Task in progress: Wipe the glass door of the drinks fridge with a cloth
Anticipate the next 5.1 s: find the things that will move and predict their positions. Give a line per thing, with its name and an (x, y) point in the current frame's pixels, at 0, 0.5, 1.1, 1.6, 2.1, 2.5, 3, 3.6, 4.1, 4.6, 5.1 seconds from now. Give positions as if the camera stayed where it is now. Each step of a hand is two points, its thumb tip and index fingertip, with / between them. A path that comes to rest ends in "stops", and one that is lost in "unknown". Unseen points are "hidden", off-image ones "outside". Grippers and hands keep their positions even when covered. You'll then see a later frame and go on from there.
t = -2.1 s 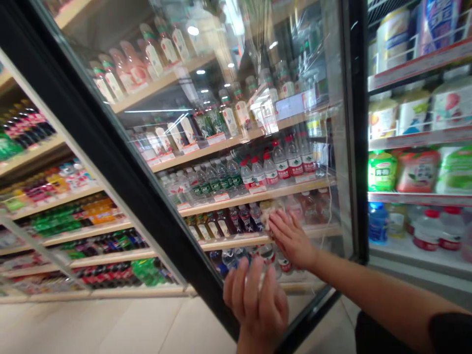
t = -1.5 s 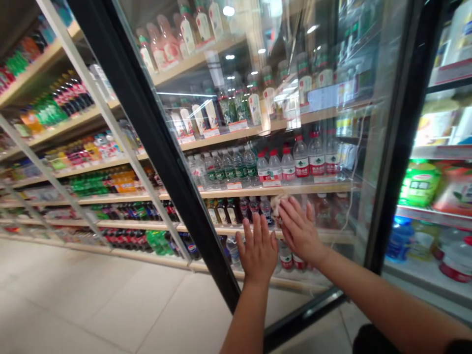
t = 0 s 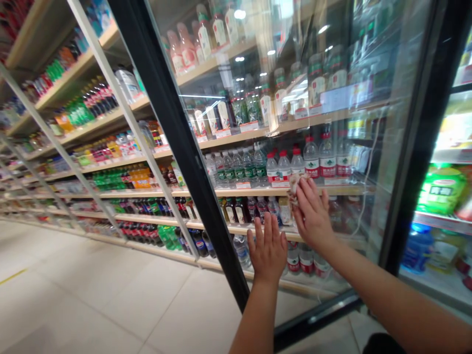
small pale patterned cloth: (296, 186) (299, 196) (301, 201) (321, 188) (353, 174) (385, 178) (373, 178) (300, 191) (292, 233) (311, 236) (345, 220)
right hand: (296, 209)/(296, 187) (298, 216)/(298, 198) (302, 215)/(305, 195) (316, 207)/(324, 187) (342, 192)/(356, 173) (370, 189)/(385, 177) (364, 188)/(377, 174) (299, 212)/(298, 193) (300, 244)/(288, 231) (318, 242)/(307, 231) (341, 231)/(344, 215)

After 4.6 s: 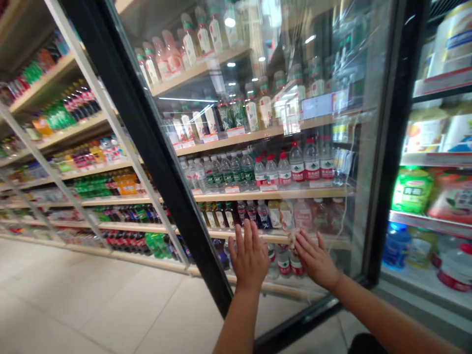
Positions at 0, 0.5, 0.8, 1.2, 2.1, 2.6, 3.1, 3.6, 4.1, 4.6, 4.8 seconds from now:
small pale patterned cloth: (294, 240) (327, 222) (347, 205) (363, 187) (268, 199) (262, 218) (238, 215) (241, 213) (283, 196) (297, 172) (268, 153)
left hand: (260, 238)/(255, 224) (259, 237)/(254, 223) (259, 237)/(254, 223) (260, 237)/(253, 223) (261, 240)/(254, 225) (281, 240)/(280, 223) (266, 232)/(253, 215) (263, 229)/(256, 210) (291, 213)/(295, 192) (304, 195)/(313, 173) (288, 187)/(291, 161)
right hand: (301, 245)/(290, 234) (324, 233)/(325, 218) (338, 215)/(348, 199) (351, 199)/(362, 185) (271, 217)/(266, 199) (303, 210)/(307, 187) (305, 212)/(303, 194) stops

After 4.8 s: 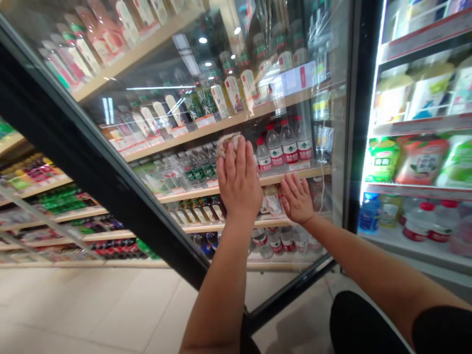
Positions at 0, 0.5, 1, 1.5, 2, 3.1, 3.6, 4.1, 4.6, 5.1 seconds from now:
small pale patterned cloth: (229, 145) (199, 184) (200, 224) (216, 250) (242, 244) (251, 189) (248, 150) (198, 169) (187, 204) (196, 235)
left hand: (256, 178)/(255, 150) (234, 204)/(226, 182) (226, 232)/(215, 217) (237, 253)/(227, 240) (254, 249)/(244, 233) (269, 209)/(269, 189) (270, 179)/(270, 155) (236, 193)/(224, 169) (221, 218)/(204, 200) (227, 243)/(212, 229)

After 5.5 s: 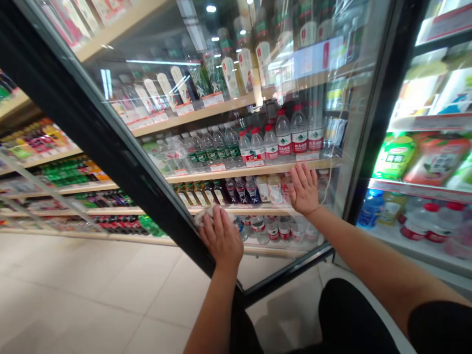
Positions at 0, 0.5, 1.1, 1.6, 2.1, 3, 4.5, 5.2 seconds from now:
small pale patterned cloth: (209, 216) (245, 206) (267, 195) (273, 157) (235, 169) (219, 225) (259, 191) (270, 219)
left hand: (236, 229)/(228, 215) (262, 223)/(261, 205) (277, 207)/(281, 188) (286, 178)/(290, 156) (253, 192)/(253, 167) (236, 235)/(231, 220) (275, 212)/(274, 193) (236, 222)/(225, 211)
right hand: (290, 187)/(292, 170) (290, 187)/(289, 169) (289, 187)/(289, 169) (290, 187)/(290, 169) (291, 187)/(291, 170) (292, 189)/(292, 171) (291, 187)/(290, 170) (262, 229)/(258, 216)

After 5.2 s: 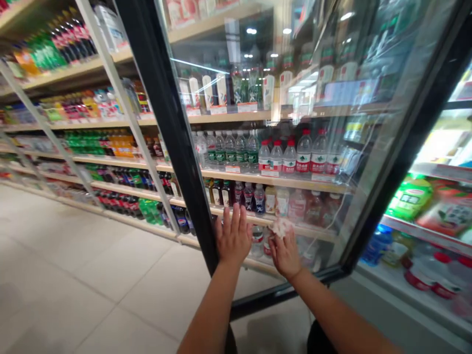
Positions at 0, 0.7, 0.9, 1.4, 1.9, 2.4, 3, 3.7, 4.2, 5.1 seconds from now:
small pale patterned cloth: (281, 229) (254, 160) (259, 185) (285, 176) (324, 167) (352, 176) (356, 202) (300, 221) (268, 227) (254, 174)
right hand: (270, 237)/(270, 223) (245, 191)/(237, 174) (247, 200)/(241, 186) (272, 192)/(271, 174) (305, 184)/(313, 167) (331, 189)/(341, 174) (335, 209)/(347, 196) (286, 236)/(284, 223) (266, 247)/(260, 242) (248, 203)/(240, 192)

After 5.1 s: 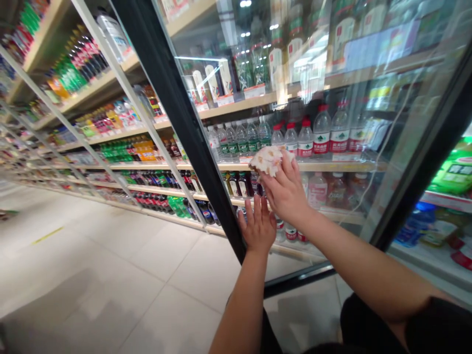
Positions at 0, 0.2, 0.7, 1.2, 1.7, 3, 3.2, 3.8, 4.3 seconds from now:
small pale patterned cloth: (270, 160) (274, 184) (286, 193) (308, 144) (293, 149) (368, 147) (371, 183) (373, 191) (350, 172)
right hand: (266, 190)/(258, 180) (271, 201)/(263, 196) (295, 191)/(281, 189) (298, 168)/(297, 145) (293, 175)/(289, 153) (356, 167)/(368, 146) (364, 181)/(378, 164) (366, 195)/(380, 182) (340, 189)/(350, 170)

